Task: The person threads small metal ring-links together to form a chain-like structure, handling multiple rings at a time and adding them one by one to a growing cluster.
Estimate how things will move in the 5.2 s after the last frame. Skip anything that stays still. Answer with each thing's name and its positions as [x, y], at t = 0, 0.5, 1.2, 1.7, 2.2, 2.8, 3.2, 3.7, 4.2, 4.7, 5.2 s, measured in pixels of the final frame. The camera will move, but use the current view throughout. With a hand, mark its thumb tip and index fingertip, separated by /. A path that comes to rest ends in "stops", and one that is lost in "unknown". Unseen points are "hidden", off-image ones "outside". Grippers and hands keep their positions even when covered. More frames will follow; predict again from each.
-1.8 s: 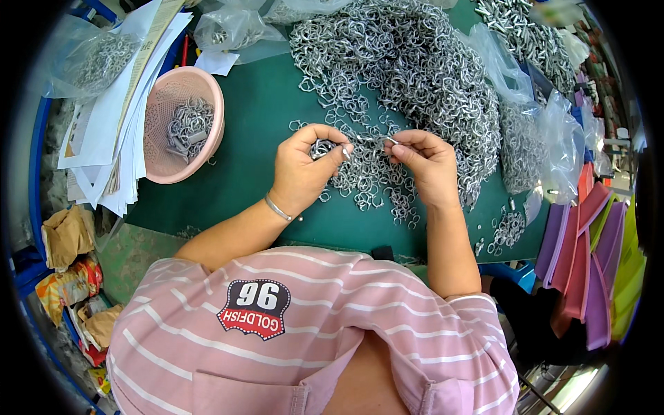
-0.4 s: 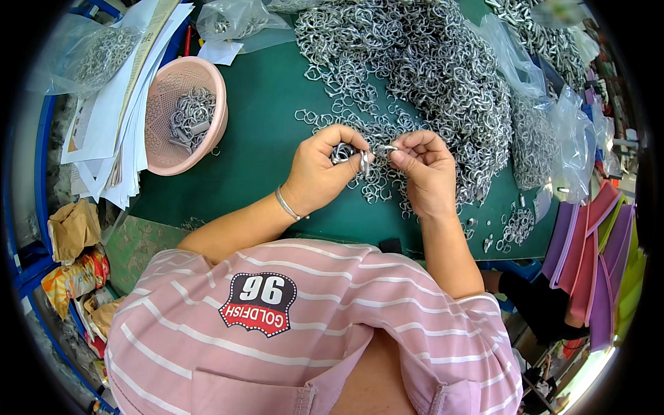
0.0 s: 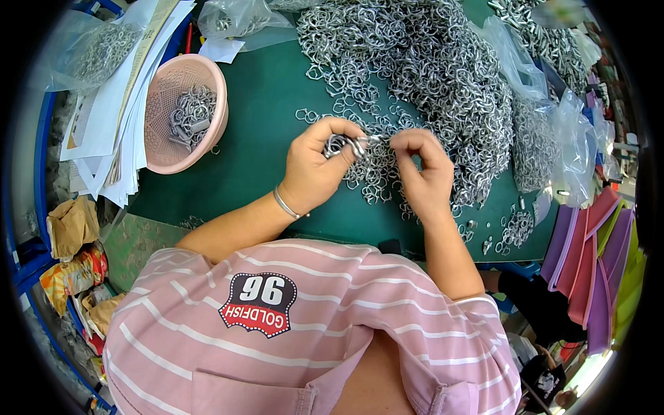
bunch of metal rings: [344, 146] [346, 152] [353, 156] [333, 129] [352, 151] [378, 151] [440, 151] [601, 172] hidden hidden hidden
left hand: [361, 147]/[360, 137] [361, 154]/[356, 144] [362, 154]/[365, 143] [342, 130]/[343, 115] [359, 151]/[360, 138] [372, 153]/[395, 135] [406, 160]/[424, 156] [352, 134]/[366, 133] [356, 172]/[369, 154] [357, 129]/[361, 119] [354, 141]/[353, 130]
right hand: [394, 151]/[394, 141] [401, 137]/[398, 120] [381, 152]/[401, 112] [373, 131]/[377, 125] [387, 143]/[385, 136] [384, 119]/[360, 114] [460, 138]/[447, 129] [609, 165]/[606, 157] [422, 200]/[423, 165] [413, 153]/[410, 140] [410, 133]/[408, 118]

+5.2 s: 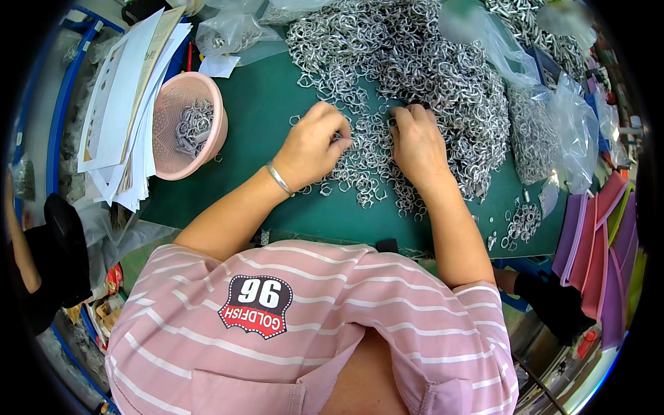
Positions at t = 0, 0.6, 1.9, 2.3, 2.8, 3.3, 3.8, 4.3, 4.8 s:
bunch of metal rings: hidden hidden [354, 175] [338, 153] [344, 152] [357, 158] [297, 113] [310, 119] [315, 125]
left hand: [347, 143]/[345, 132] [378, 168]/[376, 155] [352, 174]/[358, 169] [336, 155]/[341, 145] [342, 154]/[345, 146] [356, 160]/[363, 150] [303, 112]/[296, 103] [310, 116]/[304, 111] [319, 125]/[310, 118]
right hand: [404, 132]/[399, 117] [387, 165]/[388, 150] [385, 177]/[391, 157] [420, 148]/[415, 131] [397, 155]/[398, 147] [376, 162]/[393, 126] [348, 114]/[350, 110] [337, 107]/[341, 101] [379, 108]/[376, 106]

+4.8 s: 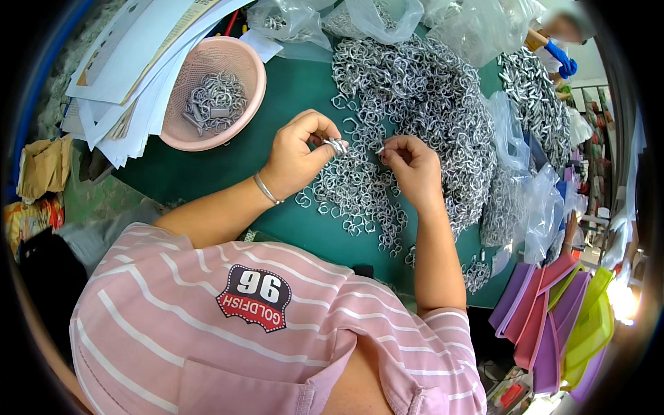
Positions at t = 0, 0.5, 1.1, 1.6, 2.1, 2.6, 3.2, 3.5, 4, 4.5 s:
bunch of metal rings: [335, 145] [335, 153] [342, 169] [344, 170] [349, 185] [343, 165] [349, 186] [351, 188] [347, 188] [337, 165]
left hand: [339, 146]/[334, 137] [338, 154]/[336, 145] [345, 169]/[349, 162] [334, 166]/[347, 162] [344, 180]/[353, 178] [343, 164]/[350, 155] [346, 180]/[355, 176] [349, 184]/[354, 177] [351, 181]/[361, 176] [344, 163]/[340, 153]
right hand: [391, 148]/[388, 145] [379, 153]/[386, 149] [374, 164]/[377, 161] [388, 175]/[390, 169] [376, 184]/[390, 168] [372, 182]/[384, 176] [362, 190]/[377, 166] [353, 199]/[359, 181] [364, 187]/[367, 181] [362, 121]/[369, 116]

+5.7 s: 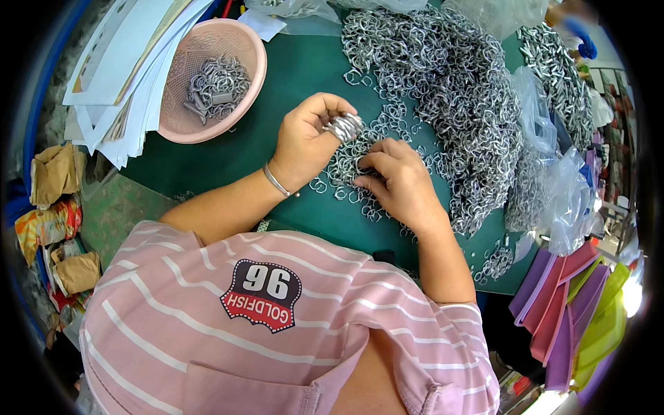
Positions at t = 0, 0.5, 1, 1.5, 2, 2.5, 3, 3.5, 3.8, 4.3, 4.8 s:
bunch of metal rings: [344, 128] [359, 157] [352, 145] [349, 146] [352, 148] [352, 151] [360, 162] [359, 156] [358, 157] [343, 135] [343, 134]
small metal ring: hidden hidden hidden [394, 123] [391, 138] [396, 137] [382, 150] [381, 158] [385, 153] hidden hidden
left hand: [346, 126]/[353, 113] [358, 150]/[370, 146] [353, 145]/[365, 130] [358, 143]/[361, 132] [356, 147]/[361, 136] [357, 150]/[363, 140] [368, 160]/[372, 152] [366, 158]/[367, 145] [365, 155]/[368, 144] [353, 132]/[354, 124] [349, 132]/[351, 118]
right hand: [365, 176]/[369, 164] [388, 167]/[388, 164] [400, 120]/[412, 127] [393, 128]/[400, 120] [396, 141]/[400, 126] [404, 144]/[402, 135] [390, 154]/[387, 143] [390, 158]/[385, 148] [396, 156]/[393, 151] [398, 150]/[393, 142] [352, 178]/[360, 170]

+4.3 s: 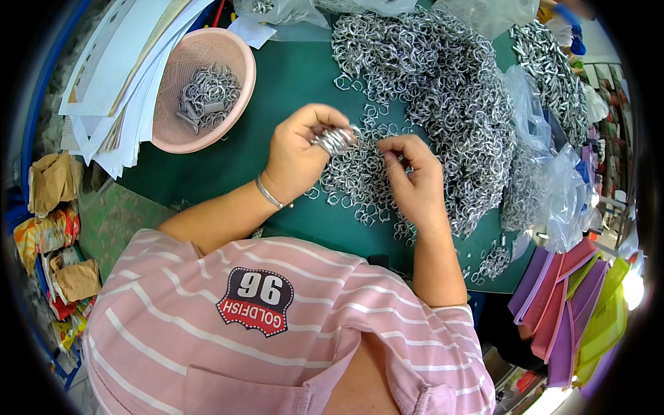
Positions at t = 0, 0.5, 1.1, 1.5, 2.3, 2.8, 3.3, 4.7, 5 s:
bunch of metal rings: [335, 140] [335, 139] [326, 133] [338, 147] [328, 135] [338, 145] [371, 170] hidden hidden
left hand: [344, 137]/[345, 129] [341, 137]/[342, 124] [334, 128]/[333, 114] [347, 143]/[349, 130] [332, 131]/[340, 114] [344, 140]/[346, 128] [363, 160]/[387, 142] [354, 207]/[381, 192] [376, 148]/[380, 140]
right hand: [390, 154]/[385, 146] [345, 183]/[353, 175] [349, 163]/[342, 156] [381, 160]/[383, 150] [362, 101]/[362, 96] [377, 125]/[374, 125] [416, 141]/[370, 130] [458, 206]/[467, 191] [390, 222]/[397, 209]

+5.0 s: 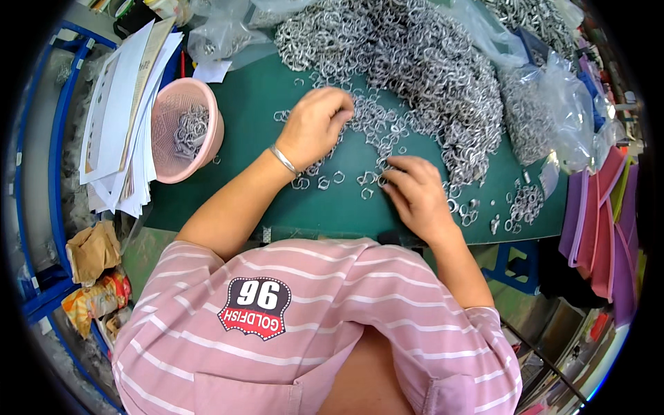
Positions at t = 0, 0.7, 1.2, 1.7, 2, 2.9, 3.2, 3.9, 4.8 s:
small metal ring: hidden [347, 145] [371, 162] [355, 152] [365, 160] [367, 165] [363, 156] hidden hidden
small metal ring: hidden hidden hidden [372, 134] [374, 155] [373, 165] [382, 160] [375, 173] hidden
left hand: [349, 127]/[349, 117] [341, 152]/[349, 136] [364, 165]/[365, 157] [352, 155]/[358, 129] [359, 160]/[364, 142] [365, 167]/[368, 163] [361, 162]/[360, 141] [370, 181]/[378, 159] [354, 154]/[360, 149]
right hand: [389, 191]/[389, 176] [402, 138]/[401, 130] [384, 165]/[381, 156] [378, 138]/[381, 134] [372, 161]/[372, 155] [378, 171]/[380, 167] [385, 165]/[386, 160] [375, 172]/[366, 168] [398, 146]/[400, 138]

